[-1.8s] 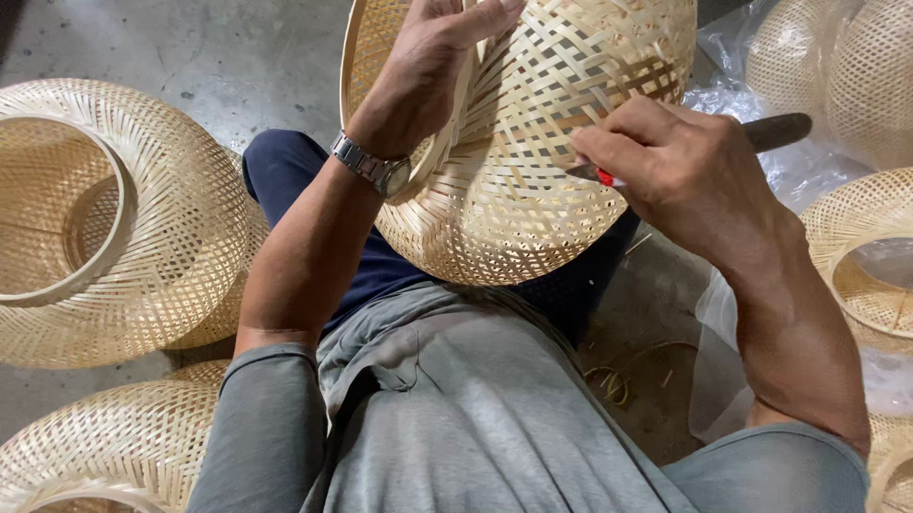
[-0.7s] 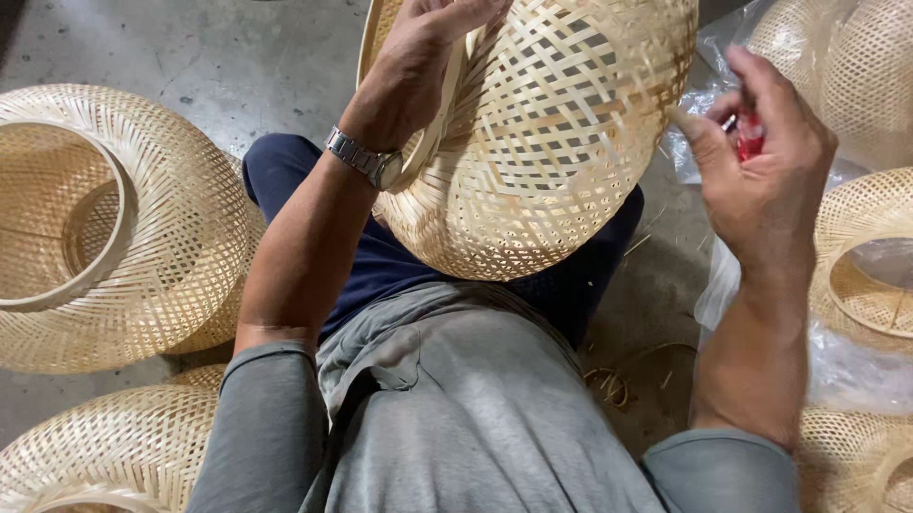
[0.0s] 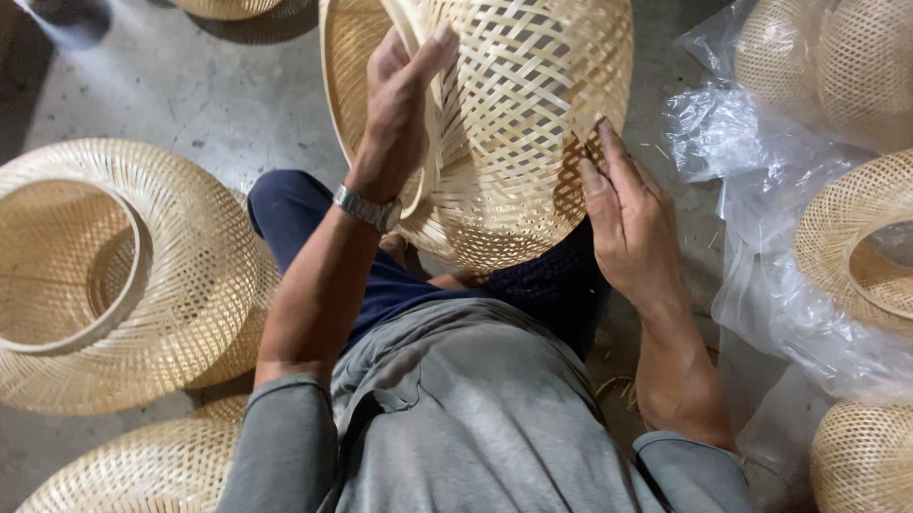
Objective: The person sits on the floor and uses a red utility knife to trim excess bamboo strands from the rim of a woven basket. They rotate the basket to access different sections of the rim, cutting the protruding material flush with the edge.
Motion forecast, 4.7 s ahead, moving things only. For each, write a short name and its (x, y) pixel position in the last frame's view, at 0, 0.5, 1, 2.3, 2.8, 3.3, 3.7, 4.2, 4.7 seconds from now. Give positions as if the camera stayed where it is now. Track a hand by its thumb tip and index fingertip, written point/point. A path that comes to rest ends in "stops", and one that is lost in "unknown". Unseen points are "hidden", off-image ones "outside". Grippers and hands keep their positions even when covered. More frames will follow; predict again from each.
round woven bamboo basket: (478, 93) (443, 86) (449, 98) (418, 100) (436, 112) (469, 125) (482, 129) (486, 112) (455, 114)
knife with red collar and dark handle: (627, 155) (578, 163) (643, 233) (577, 173) (653, 234) (611, 182) (588, 169) (618, 206) (586, 248)
left hand: (445, 47)/(452, 25) (443, 76)/(430, 45) (414, 85)/(416, 59) (437, 135)/(421, 108) (395, 108)/(396, 97) (402, 84)/(416, 84) (419, 90)/(434, 82) (460, 135)/(471, 113) (485, 220)/(481, 172)
right hand: (594, 174)/(608, 129) (568, 155)/(590, 108) (658, 150)/(674, 115) (565, 175)/(578, 142) (703, 143)/(718, 112) (580, 164)/(585, 138) (535, 184)/(537, 145) (646, 128)/(595, 132) (595, 168)/(578, 148)

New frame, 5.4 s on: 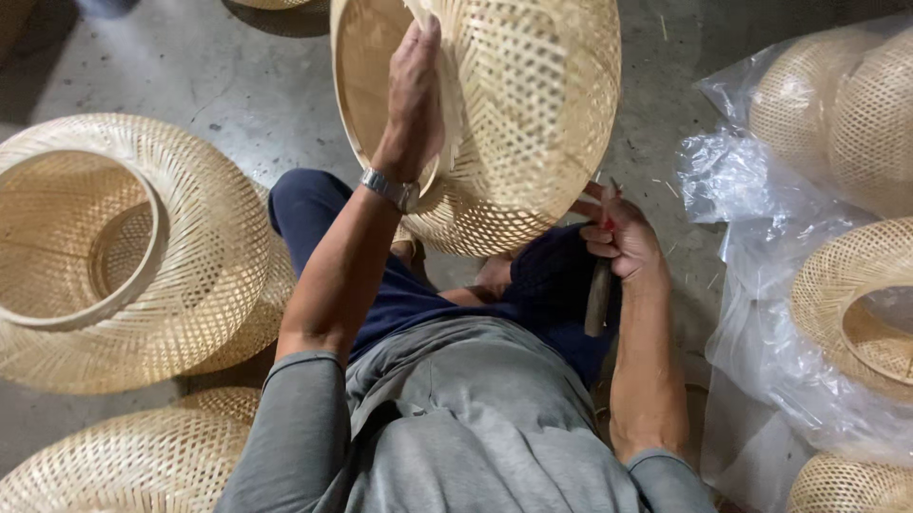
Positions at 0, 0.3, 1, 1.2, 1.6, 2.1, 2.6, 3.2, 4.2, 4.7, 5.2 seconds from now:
round woven bamboo basket: (478, 88) (531, 64) (472, 79) (467, 83) (506, 106) (510, 103) (487, 98) (470, 108) (500, 73) (454, 91) (484, 102)
knife with red collar and dark handle: (602, 264) (546, 284) (537, 273) (578, 254) (632, 213) (644, 222) (570, 283) (551, 283) (538, 271) (613, 230) (611, 153)
left hand: (428, 33)/(453, 6) (498, 51)/(541, 44) outside outside (467, 13)/(510, 18) (460, 28)/(527, 35) (474, 50)/(515, 43) (439, 37)/(465, 32) (441, 40)/(477, 2) (445, 25)/(443, 11) (476, 54)/(482, 30)
right hand: (611, 190)/(582, 189) (583, 204)/(555, 208) (562, 212)/(543, 218) (615, 191)/(590, 192) (616, 167)/(641, 155) (671, 166)/(661, 162) (614, 208)/(582, 222) (575, 223)/(560, 229) (588, 205)/(549, 208) (613, 189)/(604, 190) (555, 140)/(587, 115)

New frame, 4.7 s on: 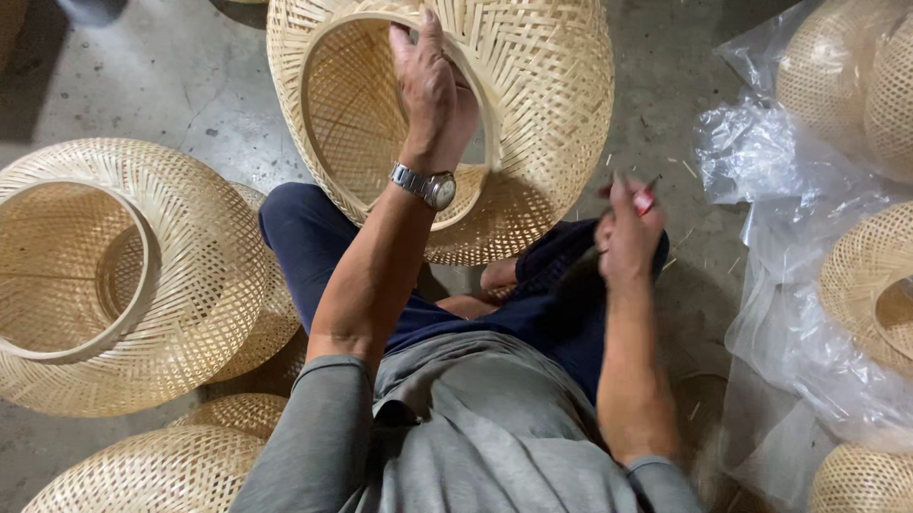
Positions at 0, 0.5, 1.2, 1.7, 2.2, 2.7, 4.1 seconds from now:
round woven bamboo basket: (441, 93) (474, 109) (466, 124) (486, 110) (460, 124) (451, 119) (446, 113)
knife with red collar and dark handle: (621, 232) (619, 167) (591, 181) (659, 172) (582, 192) (596, 221) (566, 230)
left hand: (426, 20)/(423, 1) (462, 58)/(468, 27) (454, 81)/(461, 47) (463, 100)/(475, 58) (501, 123)/(491, 87) (515, 129)/(504, 97) (525, 135)/(511, 109)
right hand: (620, 189)/(610, 188) (556, 153)/(590, 124) (538, 176)/(566, 146) (604, 150)/(640, 115) (553, 169)/(589, 109) (551, 162)/(564, 112) (542, 168)/(569, 123)

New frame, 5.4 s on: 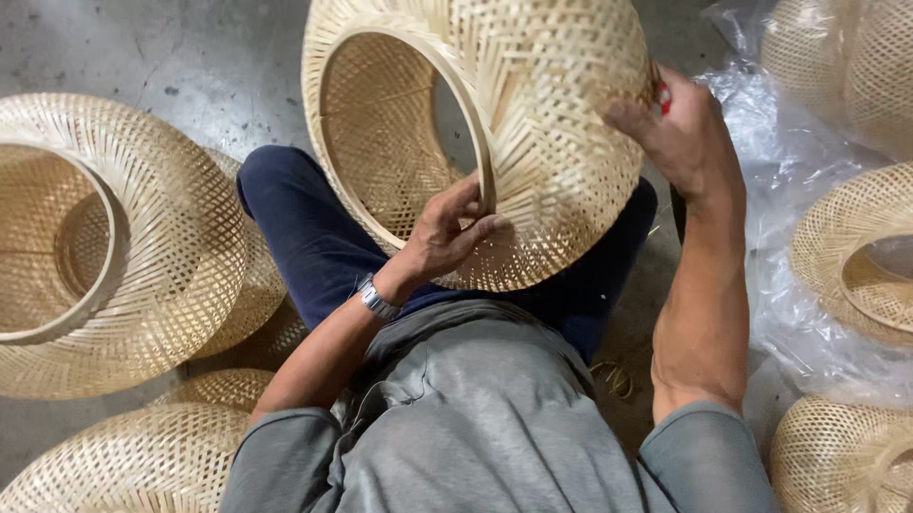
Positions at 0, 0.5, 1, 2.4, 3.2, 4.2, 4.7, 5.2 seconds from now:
round woven bamboo basket: (478, 117) (481, 119) (476, 118) (479, 114) (446, 93) (490, 80) (569, 60) (656, 42)
knife with red collar and dark handle: (671, 150) (652, 154) (634, 157) hidden (563, 287) (563, 281) (532, 287) (607, 257)
left hand: (500, 221)/(496, 167) (465, 157)/(479, 131) (496, 139)/(455, 75) (501, 141)/(460, 70) (445, 47)/(459, 73) (480, 141)/(471, 148) (507, 149)/(503, 129) (369, 67)/outside
right hand: (614, 119)/(614, 84) (581, 130)/(607, 88) (574, 142)/(607, 105) (594, 138)/(615, 126) (565, 231)/(552, 232) (574, 221)/(572, 227) (539, 221)/(522, 230) (646, 164)/(611, 138)

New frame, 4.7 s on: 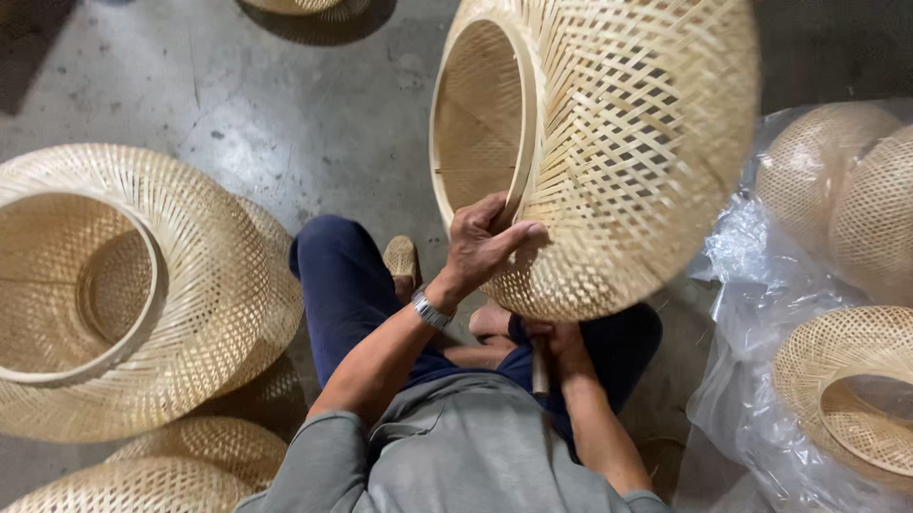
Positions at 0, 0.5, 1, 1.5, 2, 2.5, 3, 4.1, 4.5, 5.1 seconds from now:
round woven bamboo basket: (592, 143) (671, 132) (686, 102) (647, 155) (618, 198) (603, 175) (614, 162) (608, 149) (663, 129) (631, 131)
knife with red collar and dark handle: (539, 346) (615, 325) (703, 300) (697, 332) (685, 333) (681, 336) (692, 328) (731, 301) (697, 311) (619, 353)
left hand: (534, 225)/(530, 205) (428, 161)/(452, 56) (419, 147)/(448, 96) (432, 133)/(461, 112) (412, 131)/(456, 128) (459, 127)/(438, 80) (680, 222)/(654, 213) (703, 88)/(712, 110) unknown
right hand: (550, 281)/(532, 289) (658, 240)/(625, 212) (802, 261)/(756, 236) (769, 287)/(742, 279) (756, 251)/(742, 248) (741, 253)/(725, 263) (731, 261)/(715, 274) (731, 266)/(712, 272) (697, 259)/(732, 242) (632, 298)/(637, 294)

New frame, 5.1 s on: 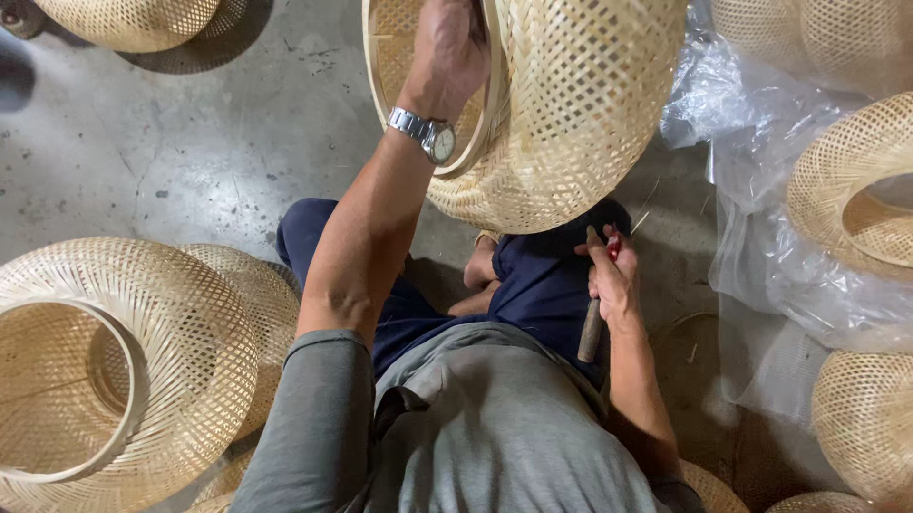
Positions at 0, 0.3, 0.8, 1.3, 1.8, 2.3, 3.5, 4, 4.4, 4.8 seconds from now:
round woven bamboo basket: (524, 74) (486, 83) (479, 94) (444, 129) (471, 125) (491, 157) (491, 167) (484, 164) stops
knife with red collar and dark handle: (601, 292) (605, 296) (591, 294) (599, 307) (615, 267) (582, 226) (574, 206) (621, 250) (628, 243) (633, 234)
left hand: outside outside/(470, 1) (441, 21)/(470, 31) (435, 45)/(461, 55) (424, 58)/(437, 71) (453, 73)/(466, 85) (444, 89)/(465, 97) (430, 97)/(449, 101) (432, 94)/(449, 97) (433, 89)/(447, 91)
right hand: (595, 235)/(602, 227) (598, 241)/(607, 231) (607, 230)/(584, 233) (603, 244)/(588, 246) (591, 232)/(588, 218) (529, 243)/(540, 193) (519, 235)/(541, 172) (548, 232)/(553, 174) (536, 227)/(526, 157) (538, 222)/(508, 182)

